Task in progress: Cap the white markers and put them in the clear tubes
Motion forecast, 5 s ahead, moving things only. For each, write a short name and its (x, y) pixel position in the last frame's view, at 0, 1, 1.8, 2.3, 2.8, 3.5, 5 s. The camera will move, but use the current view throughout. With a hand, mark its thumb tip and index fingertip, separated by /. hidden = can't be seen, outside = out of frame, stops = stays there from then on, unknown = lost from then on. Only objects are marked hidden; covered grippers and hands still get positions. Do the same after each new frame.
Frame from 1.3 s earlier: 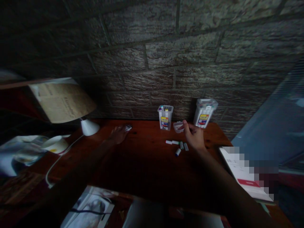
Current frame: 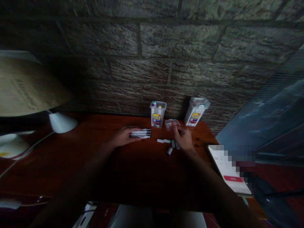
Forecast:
white marker with green tip: hidden (144, 138) (144, 138) (143, 130) (141, 129) (146, 135) (153, 128)
white cap with green end: (167, 141) (167, 141) (167, 141) (167, 136) (167, 131) (161, 132) (160, 136)
left hand: (140, 138)/(143, 131) (140, 130)/(143, 128) (145, 141)/(145, 139) (143, 132)/(144, 125) (144, 132)/(144, 128) (147, 139)/(149, 134) (154, 142)/(154, 143)
right hand: (172, 123)/(169, 131) (162, 137)/(160, 136) (169, 131)/(167, 131) (165, 140)/(163, 138) (167, 131)/(166, 128) (161, 134)/(160, 130) (157, 137)/(156, 135)

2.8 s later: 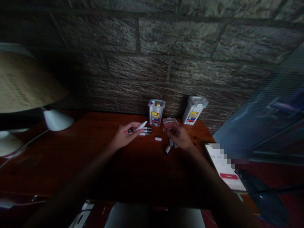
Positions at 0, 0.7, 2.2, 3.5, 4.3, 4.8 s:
white marker with green tip: (140, 127) (145, 134) (151, 126) (157, 130) (166, 128) (167, 126)
white cap with green end: (166, 130) (160, 131) (158, 135) (162, 141) hidden hidden
left hand: (142, 131)/(142, 126) (145, 138)/(147, 133) (152, 141)/(152, 142) (147, 133)/(151, 131) stops
right hand: (165, 130)/(165, 127) (160, 133)/(158, 129) (155, 136)/(154, 134) (158, 130)/(154, 132) (165, 123)/(161, 128) (168, 121)/(166, 132)

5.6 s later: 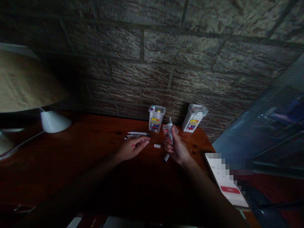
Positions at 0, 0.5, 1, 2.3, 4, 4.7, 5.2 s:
white marker with green tip: (171, 130) (160, 138) (163, 136) (162, 138) (167, 134) (172, 132) (161, 132)
white cap with green end: hidden (163, 152) (159, 149) (154, 148) hidden (170, 144) (155, 141)
left hand: (147, 142)/(150, 140) (147, 142)/(150, 142) (159, 158)/(157, 157) (155, 155)/(146, 156) (152, 149)/(146, 155) (155, 155)/(151, 154) (152, 147)/(153, 150)
right hand: (172, 127)/(164, 131) (161, 133)/(158, 137) (164, 132)/(161, 132) (157, 138)/(157, 140) (168, 128)/(164, 137) (173, 127)/(167, 128) (158, 139)/(158, 135)

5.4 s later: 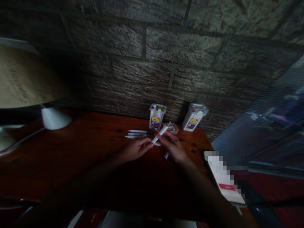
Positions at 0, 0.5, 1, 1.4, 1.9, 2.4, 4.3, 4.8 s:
left hand: (152, 144)/(154, 145) (152, 144)/(154, 141) (151, 142)/(153, 138) (150, 141)/(152, 136) (151, 141)/(153, 138) (154, 153)/(153, 151) (151, 145)/(144, 151) (151, 145)/(146, 149)
right hand: (158, 135)/(157, 132) (162, 131)/(162, 135) (162, 130)/(163, 138) (164, 129)/(163, 136) (162, 131)/(161, 134) (161, 131)/(160, 137) (163, 129)/(163, 140) (165, 129)/(160, 135)

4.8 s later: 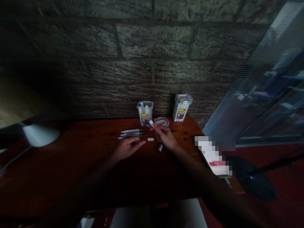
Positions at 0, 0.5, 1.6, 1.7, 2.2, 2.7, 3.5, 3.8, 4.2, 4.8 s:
white marker with green tip: (154, 127) (151, 130) (150, 130) (150, 131) (157, 127) (150, 130) (141, 127) (142, 130) (143, 130) (147, 132)
white cap with green end: hidden hidden hidden hidden (162, 137) (158, 136) (152, 134) (154, 137) (155, 141) (156, 140)
left hand: (144, 142)/(140, 147) (148, 123)/(148, 139) (147, 131)/(149, 139) (148, 131)/(150, 138) (155, 136)/(155, 127) (149, 128)/(148, 132) (141, 122)/(144, 125) (141, 123)/(147, 126) (142, 125)/(148, 130) (146, 127)/(147, 136)
right hand: (154, 124)/(151, 131) (151, 127)/(153, 136) (149, 131)/(148, 137) (150, 131)/(150, 137) (156, 124)/(157, 131) (149, 132)/(148, 133) (149, 135)/(149, 130) (148, 133)/(149, 131) (148, 135)/(147, 134) (148, 133)/(150, 137)

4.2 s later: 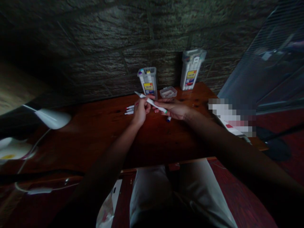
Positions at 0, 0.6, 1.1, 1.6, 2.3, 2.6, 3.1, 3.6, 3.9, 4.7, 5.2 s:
white marker with green tip: (148, 100) (152, 101) (156, 101) (157, 101) (157, 98) (158, 101) (156, 102) (159, 102) (159, 100) (167, 92) (170, 85)
white cap with green end: (163, 110) (164, 108) (165, 107) (165, 107) (166, 108) (166, 108) (166, 111) (169, 111) (166, 107) (170, 108) (165, 101)
left hand: (146, 95)/(154, 100) (151, 95)/(154, 106) (155, 96)/(155, 103) (153, 96)/(155, 105) (155, 97)/(158, 106) (159, 99)/(158, 108) (159, 99)/(157, 110) (158, 101)/(159, 105) (160, 101)/(160, 107) (170, 116)/(166, 96) (164, 107)/(158, 91)
right hand: (154, 105)/(153, 104) (154, 100)/(157, 106) (155, 97)/(157, 105) (155, 96)/(157, 106) (156, 92)/(160, 105) (159, 92)/(159, 107) (156, 93)/(156, 107) (155, 97)/(156, 103) (157, 92)/(157, 103) (165, 82)/(160, 92) (166, 86)/(165, 84)

